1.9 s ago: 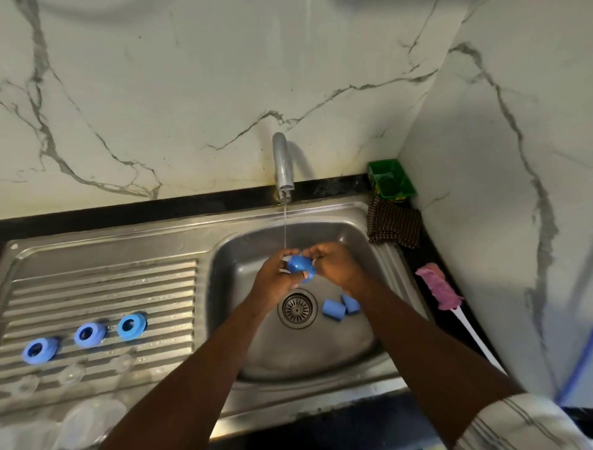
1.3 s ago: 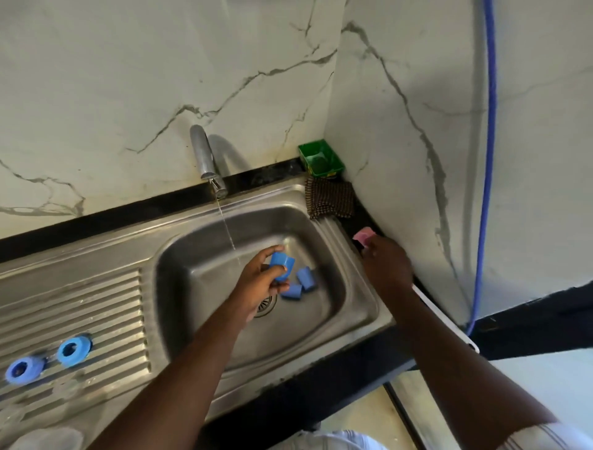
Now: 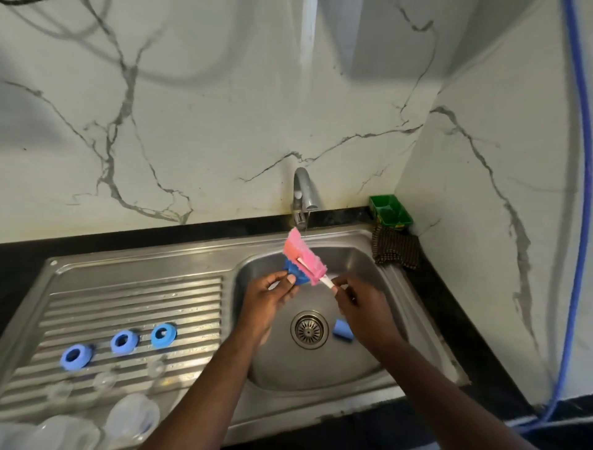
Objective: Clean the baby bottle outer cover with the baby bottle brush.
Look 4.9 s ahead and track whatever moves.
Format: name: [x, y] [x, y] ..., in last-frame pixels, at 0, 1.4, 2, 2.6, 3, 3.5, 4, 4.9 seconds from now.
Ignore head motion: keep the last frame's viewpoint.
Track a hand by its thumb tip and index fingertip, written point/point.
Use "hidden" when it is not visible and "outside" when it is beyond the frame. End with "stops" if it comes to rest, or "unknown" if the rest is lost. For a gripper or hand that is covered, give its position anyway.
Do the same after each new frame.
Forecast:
dark blue dome-shaped bottle cover: [296, 272] [319, 270] [317, 242] [323, 261] [324, 261] [324, 255] [309, 267] [296, 272]
pink sponge bottle brush with white handle: [312, 265] [343, 262] [331, 266] [336, 265] [340, 266] [351, 256] [341, 265] [333, 271]
left hand: [291, 279]/[294, 275] [306, 275]/[310, 271] [317, 259]/[324, 255] [317, 268]/[321, 275] [317, 272]/[326, 271] [316, 264]/[329, 266] [304, 264]/[312, 264] [312, 289]/[301, 261]
right hand: [335, 291]/[333, 291] [370, 282]/[368, 280] [353, 292]/[357, 293] [362, 284]/[366, 284] [367, 286]/[372, 283] [373, 283]/[374, 286] [367, 285]/[369, 288] [365, 272]/[341, 264]

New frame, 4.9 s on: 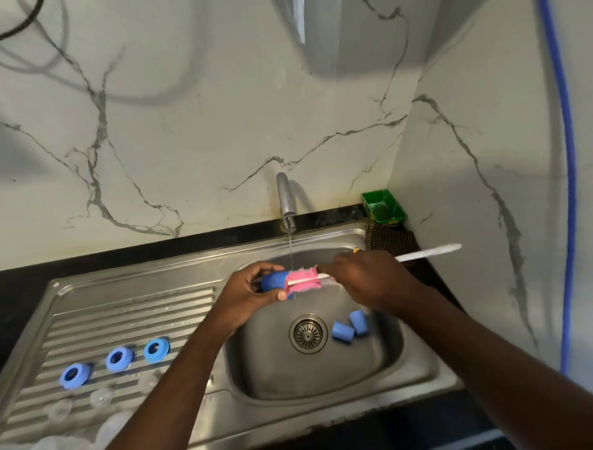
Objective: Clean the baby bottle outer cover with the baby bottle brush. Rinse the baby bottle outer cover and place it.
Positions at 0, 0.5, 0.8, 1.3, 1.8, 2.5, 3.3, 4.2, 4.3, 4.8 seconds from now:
dark blue dome-shaped bottle cover: [275, 282] [257, 259] [246, 254] [254, 251] [263, 253] [267, 257] [286, 277] [305, 301] [303, 298] [290, 246]
pink sponge bottle brush with white handle: [310, 278] [291, 266] [279, 265] [288, 258] [292, 263] [296, 266] [352, 281] [432, 293] [424, 275] [427, 290]
left hand: [291, 298]/[281, 270] [273, 278]/[257, 247] [260, 275]/[250, 238] [267, 273]/[260, 236] [277, 266]/[265, 241] [278, 271]/[271, 243] [288, 274]/[282, 266] [302, 299]/[303, 288] [303, 299]/[301, 289] [287, 251]/[291, 241]
right hand: [344, 277]/[320, 270] [302, 275]/[312, 283] [294, 274]/[299, 273] [303, 265]/[310, 275] [302, 280]/[307, 264] [307, 268]/[315, 277] [366, 296]/[377, 308] [445, 310]/[449, 300] [414, 293]/[414, 287] [295, 245]/[292, 245]

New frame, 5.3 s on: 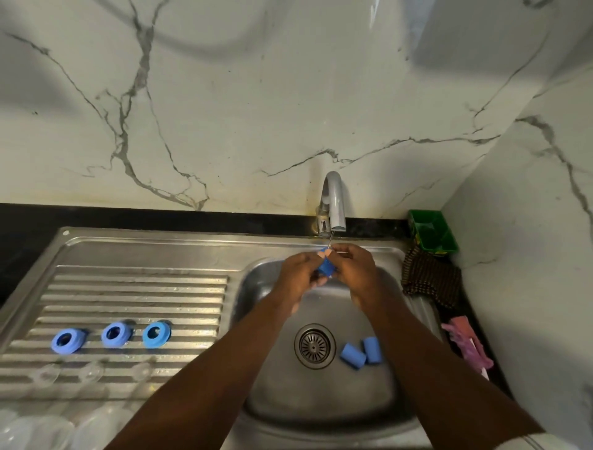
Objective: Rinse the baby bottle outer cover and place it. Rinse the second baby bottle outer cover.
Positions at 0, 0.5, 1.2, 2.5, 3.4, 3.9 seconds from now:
dark blue dome-shaped bottle cover: [325, 264] [319, 253] [322, 260] [237, 287] [163, 302] [166, 295]
left hand: [318, 256]/[325, 259] [310, 247]/[320, 253] [312, 258]/[318, 251] [202, 301]/[213, 299] [155, 296]/[158, 305] [289, 328]/[291, 331]
right hand: [326, 253]/[329, 251] [319, 253]/[322, 243] [318, 274]/[325, 251] [237, 301]/[239, 280] [201, 294]/[192, 278] [357, 342]/[353, 341]

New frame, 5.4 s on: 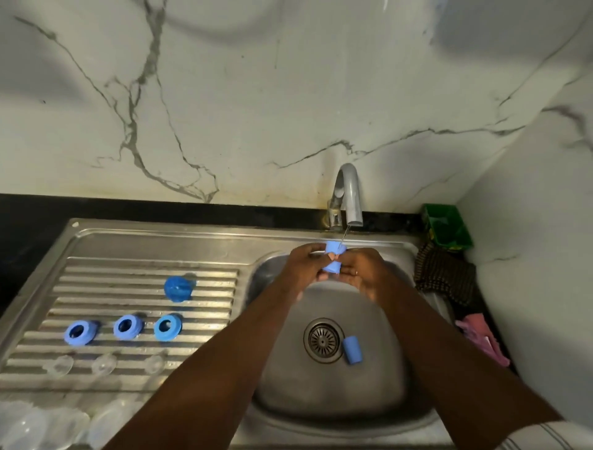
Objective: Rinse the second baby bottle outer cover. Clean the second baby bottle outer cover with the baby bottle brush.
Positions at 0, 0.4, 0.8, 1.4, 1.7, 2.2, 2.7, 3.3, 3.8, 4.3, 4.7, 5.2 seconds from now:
light blue cylindrical bottle cover: [334, 257] [341, 260] [338, 263] [337, 253] [335, 256] [335, 253] [334, 262] [333, 251] [338, 252] [347, 280] [367, 321] [387, 335]
left hand: [334, 255]/[330, 251] [333, 251]/[340, 247] [338, 274]/[330, 258] [329, 265]/[323, 255] [313, 270]/[316, 263] [303, 260]/[307, 255] [306, 258]/[308, 256] [320, 244]/[330, 260] [340, 263]/[341, 242] [352, 284]/[350, 276] [378, 323]/[371, 312] [397, 340]/[394, 327]
right hand: [337, 258]/[333, 257] [342, 247]/[337, 251] [338, 258]/[336, 255] [337, 258]/[337, 244] [329, 263]/[335, 244] [333, 263]/[336, 246] [333, 266]/[333, 248] [335, 262]/[339, 246] [346, 258]/[337, 248] [374, 283]/[364, 271] [450, 333]/[440, 327] [519, 402]/[514, 397]

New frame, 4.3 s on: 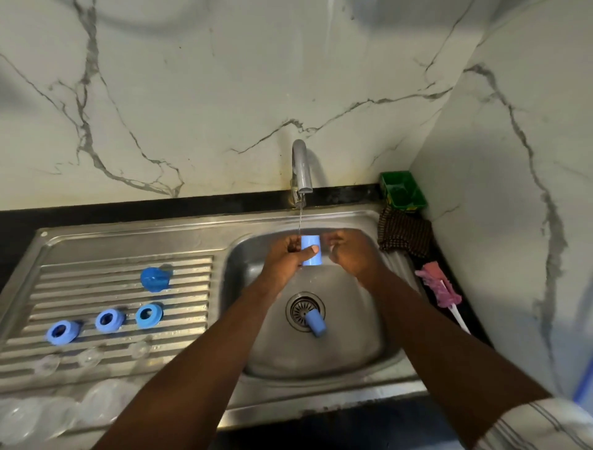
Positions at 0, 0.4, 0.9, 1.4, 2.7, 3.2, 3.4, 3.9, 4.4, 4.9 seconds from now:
pink sponge bottle brush with white handle: [443, 289] [443, 289] [442, 291] [384, 241] [305, 239] [315, 233] [323, 233] [319, 235] [314, 235] [324, 233]
light blue cylindrical bottle cover: [311, 250] [336, 285] [355, 295] [300, 267] [279, 249] [289, 239] [296, 238] [294, 241] [292, 243] [296, 239]
left hand: [315, 252]/[312, 245] [341, 282]/[336, 275] [359, 294]/[356, 285] [313, 283]/[297, 259] [282, 249]/[276, 237] [292, 240]/[292, 229] [294, 239]/[298, 232] [296, 235]/[304, 226] [285, 235]/[299, 230] [291, 231]/[303, 223]
right hand: [335, 249]/[326, 240] [404, 282]/[396, 278] [469, 333]/[465, 329] [410, 284]/[408, 286] [326, 287]/[324, 286] [335, 283]/[335, 283] [338, 282]/[338, 281] [337, 283]/[334, 280] [336, 279]/[334, 277] [341, 280]/[339, 279]

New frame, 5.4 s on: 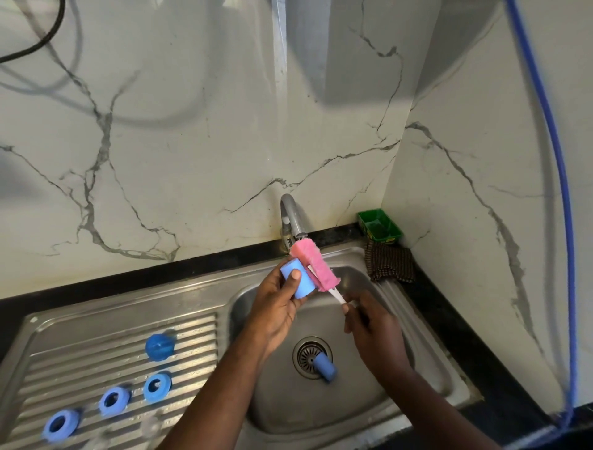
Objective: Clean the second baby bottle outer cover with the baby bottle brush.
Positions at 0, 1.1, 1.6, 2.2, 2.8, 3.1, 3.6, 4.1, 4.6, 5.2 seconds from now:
pink sponge bottle brush with white handle: [321, 271] [317, 273] [316, 281] [308, 304] [305, 300] [304, 296] [302, 293] [307, 291] [300, 291] [350, 304]
light blue cylindrical bottle cover: [297, 278] [293, 276] [276, 272] [282, 295] [278, 291] [279, 288] [279, 281] [285, 279] [282, 271] [296, 303]
left hand: [298, 272]/[303, 260] [283, 271]/[281, 250] [269, 274]/[271, 263] [278, 291]/[281, 282] [290, 286]/[276, 274] [290, 287]/[274, 270] [285, 284]/[270, 266] [286, 286]/[275, 270] [275, 275]/[273, 261] [288, 301]/[291, 299]
right hand: [345, 309]/[343, 304] [342, 310]/[341, 304] [344, 316]/[342, 309] [332, 320]/[331, 301] [325, 315]/[327, 304] [324, 302]/[328, 298] [323, 303]/[329, 302] [323, 304]/[327, 300] [325, 302]/[317, 319] [373, 325]/[372, 333]

